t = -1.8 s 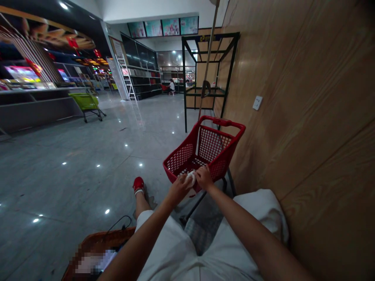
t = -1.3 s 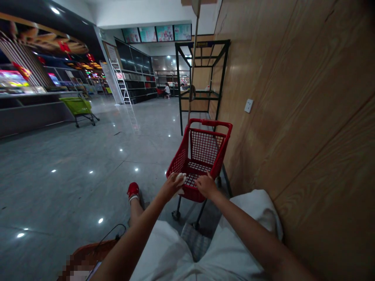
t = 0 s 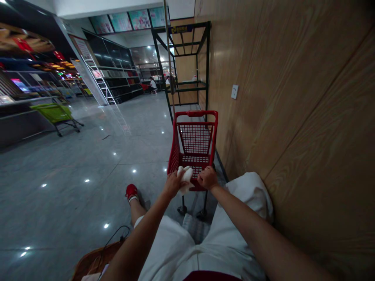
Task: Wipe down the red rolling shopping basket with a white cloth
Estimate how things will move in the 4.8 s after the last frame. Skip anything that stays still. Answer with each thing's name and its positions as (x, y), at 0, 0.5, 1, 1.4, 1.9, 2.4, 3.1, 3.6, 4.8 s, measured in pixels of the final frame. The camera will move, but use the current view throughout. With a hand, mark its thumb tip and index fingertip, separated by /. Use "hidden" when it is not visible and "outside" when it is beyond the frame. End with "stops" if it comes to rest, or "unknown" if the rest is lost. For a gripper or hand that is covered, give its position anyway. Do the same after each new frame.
red rolling shopping basket: (194, 154) (193, 154) (193, 153) (193, 154) (192, 154) (191, 154) (187, 155) (186, 155) (183, 156)
white cloth: (186, 177) (192, 179) (183, 178) (195, 179) (195, 177) (192, 176) (190, 179) (188, 179) (196, 182)
left hand: (187, 183)/(186, 169) (193, 185)/(193, 174) (182, 184)/(185, 176) (194, 184)/(195, 176) (196, 181)/(196, 174) (192, 182)/(192, 177) (191, 184)/(190, 179) (186, 185)/(188, 178) (194, 190)/(198, 183)
right hand: (198, 176)/(199, 179) (197, 176)/(199, 179) (200, 176)/(201, 180) (200, 176)/(202, 179) (199, 175)/(200, 178) (195, 176)/(197, 179) (193, 177)/(194, 180) (192, 177)/(193, 180) (203, 178)/(206, 183)

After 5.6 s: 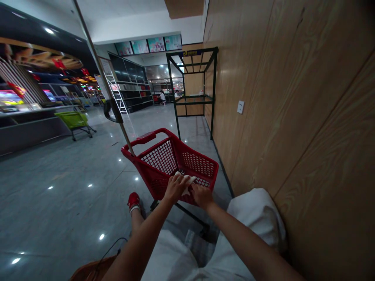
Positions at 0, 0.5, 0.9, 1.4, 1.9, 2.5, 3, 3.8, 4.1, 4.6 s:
red rolling shopping basket: (175, 168) (163, 172) (165, 171) (166, 171) (168, 171) (168, 171) (167, 171) (174, 173) stops
white cloth: (187, 183) (171, 184) (180, 178) (169, 176) (164, 177) (173, 180) (188, 183) (175, 174) (159, 170) (161, 170)
left hand: (187, 185)/(190, 177) (174, 185)/(180, 181) (188, 188)/(191, 181) (180, 183)/(181, 181) (169, 178)/(171, 175) (177, 182)/(181, 178) (188, 186)/(192, 180) (177, 179)/(182, 174) (166, 177)/(169, 172) (170, 177)/(172, 173)
right hand: (190, 189)/(191, 186) (189, 190)/(191, 185) (189, 188)/(191, 185) (190, 189)/(193, 186) (192, 187)/(194, 184) (192, 188)/(195, 184) (193, 186)/(194, 184) (192, 182)/(188, 174) (196, 182)/(191, 173) (191, 184)/(188, 174)

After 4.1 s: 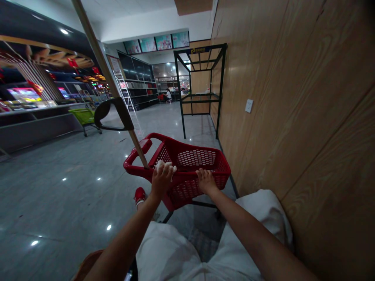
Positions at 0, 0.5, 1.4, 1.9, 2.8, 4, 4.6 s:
red rolling shopping basket: (180, 170) (179, 170) (179, 170) (179, 171) (184, 167) (201, 159) (205, 158)
white cloth: (166, 166) (167, 167) (164, 165) (174, 169) (168, 170) (185, 149) (194, 153)
left hand: (172, 174)/(175, 169) (176, 174)/(178, 170) (173, 172)/(173, 169) (180, 175)/(182, 171) (161, 179)/(170, 173) (186, 148)/(188, 147) (201, 147)/(203, 145)
right hand: (201, 180)/(197, 171) (197, 181)/(193, 172) (193, 186)/(191, 170) (199, 186)/(194, 169) (210, 175)/(206, 164) (191, 159)/(196, 161) (205, 160)/(208, 159)

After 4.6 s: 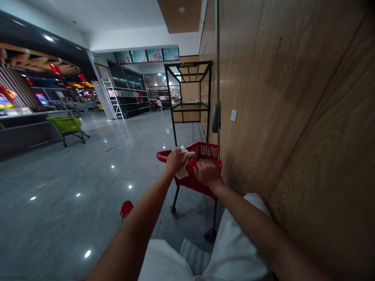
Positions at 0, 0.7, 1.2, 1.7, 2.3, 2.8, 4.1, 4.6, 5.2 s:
red rolling shopping basket: (195, 165) (195, 165) (190, 160) (182, 150) (179, 146) (179, 145) (187, 144) (187, 146) (186, 147)
white cloth: (185, 162) (192, 159) (171, 160) (170, 151) (171, 144) (169, 145) (180, 152) (191, 152) (195, 157)
left hand: (190, 155)/(192, 153) (198, 158)/(200, 155) (172, 155)/(176, 150) (172, 148)/(176, 143) (174, 143)/(178, 139) (170, 145)/(175, 139) (180, 149)/(183, 148) (191, 151)/(193, 153) (194, 152)/(195, 155)
right hand: (195, 168)/(198, 167) (198, 163)/(199, 163) (200, 159)/(200, 158) (193, 152)/(192, 151) (188, 148)/(188, 149) (189, 147)/(188, 148) (194, 147)/(192, 151) (195, 152)/(195, 155) (203, 151)/(203, 155)

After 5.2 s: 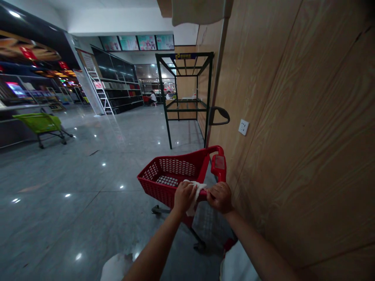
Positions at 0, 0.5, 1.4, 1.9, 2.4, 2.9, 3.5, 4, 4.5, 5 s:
red rolling shopping basket: (183, 181) (179, 182) (175, 183) (174, 183) (175, 183) (175, 184) (176, 190) (172, 189) (178, 186) (180, 185)
white cloth: (196, 194) (198, 193) (187, 192) (177, 194) (181, 193) (187, 196) (191, 201) (189, 203) (168, 206) (167, 213)
left hand: (195, 186)/(196, 189) (197, 186)/(199, 187) (187, 187)/(190, 185) (179, 185)/(182, 186) (182, 188)/(182, 186) (188, 191)/(186, 190) (188, 200)/(187, 199) (191, 196)/(190, 196) (173, 206)/(172, 204) (165, 212)/(164, 212)
right hand: (208, 190)/(208, 194) (211, 188)/(212, 193) (212, 184)/(211, 188) (211, 184)/(210, 188) (212, 182)/(210, 185) (194, 183)/(191, 178) (198, 184)/(202, 187) (196, 183)/(200, 187) (200, 179)/(203, 182) (203, 178)/(206, 181)

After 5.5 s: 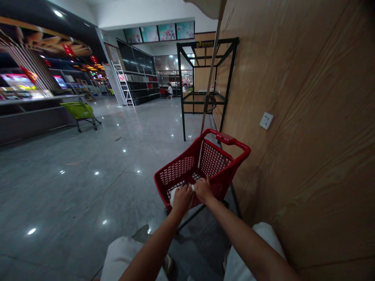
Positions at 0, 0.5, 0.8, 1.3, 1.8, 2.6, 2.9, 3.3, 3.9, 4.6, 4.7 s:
red rolling shopping basket: (197, 170) (199, 176) (201, 174) (200, 177) (194, 184) (184, 200) stops
white cloth: (178, 194) (176, 207) (173, 198) (188, 207) (197, 218) (195, 238) (196, 241) (186, 247) (195, 250) (193, 244) (192, 244)
left hand: (190, 193)/(190, 192) (177, 207)/(181, 203) (173, 198)/(177, 194) (189, 208)/(188, 202) (200, 221)/(196, 218) (193, 246)/(190, 233) (195, 243)/(192, 229) (189, 245)/(188, 236) (189, 232)/(191, 220) (191, 251)/(190, 238) (191, 252)/(188, 239)
right hand: (196, 184)/(195, 188) (208, 184)/(207, 190) (197, 195)/(197, 198) (200, 208)/(201, 214) (192, 208)/(198, 212) (202, 221)/(199, 222) (201, 222)/(200, 224) (205, 222)/(204, 224) (205, 231)/(205, 233) stops

